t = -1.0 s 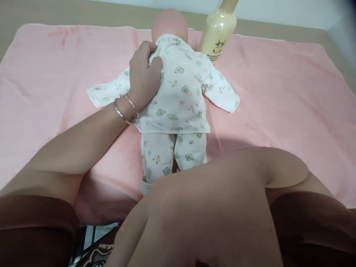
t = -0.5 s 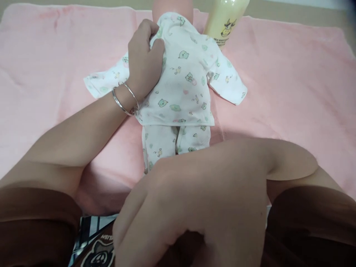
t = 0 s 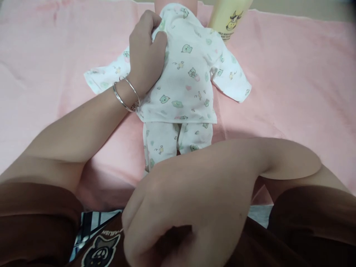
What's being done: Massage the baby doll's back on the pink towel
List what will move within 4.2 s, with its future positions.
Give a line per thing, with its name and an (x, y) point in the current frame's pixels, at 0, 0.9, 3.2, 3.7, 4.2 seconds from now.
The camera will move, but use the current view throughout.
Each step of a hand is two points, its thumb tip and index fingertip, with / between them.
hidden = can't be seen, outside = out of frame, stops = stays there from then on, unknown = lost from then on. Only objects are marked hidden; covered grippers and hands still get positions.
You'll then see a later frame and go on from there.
left hand: (157, 43)/(156, 35) (157, 42)/(157, 34) (167, 32)/(167, 33) (167, 30)/(166, 31) (160, 36)/(164, 29)

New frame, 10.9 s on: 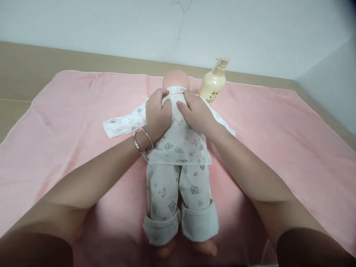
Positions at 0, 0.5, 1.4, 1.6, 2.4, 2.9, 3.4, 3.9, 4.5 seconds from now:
left hand: (166, 102)/(171, 97) (166, 103)/(171, 99) (171, 105)/(172, 110) (173, 107)/(172, 113) (171, 102)/(169, 110) stops
right hand: (177, 104)/(178, 95) (175, 109)/(183, 96) (180, 107)/(179, 110) (179, 104)/(180, 105) (178, 109)/(180, 106) (180, 103)/(179, 96) (178, 103)/(179, 96) (178, 108)/(180, 97) (178, 104)/(183, 98)

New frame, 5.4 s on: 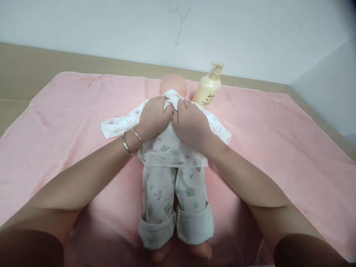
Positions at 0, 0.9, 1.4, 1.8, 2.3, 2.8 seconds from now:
left hand: (169, 105)/(169, 111) (163, 104)/(166, 96) (164, 103)/(167, 97) (164, 106)/(167, 98) (174, 66)/(182, 71) (193, 38)/(205, 52)
right hand: (175, 110)/(178, 102) (177, 109)/(169, 99) (181, 106)/(175, 91) (177, 110)/(172, 91) (207, 77)/(210, 55) (200, 85)/(205, 61)

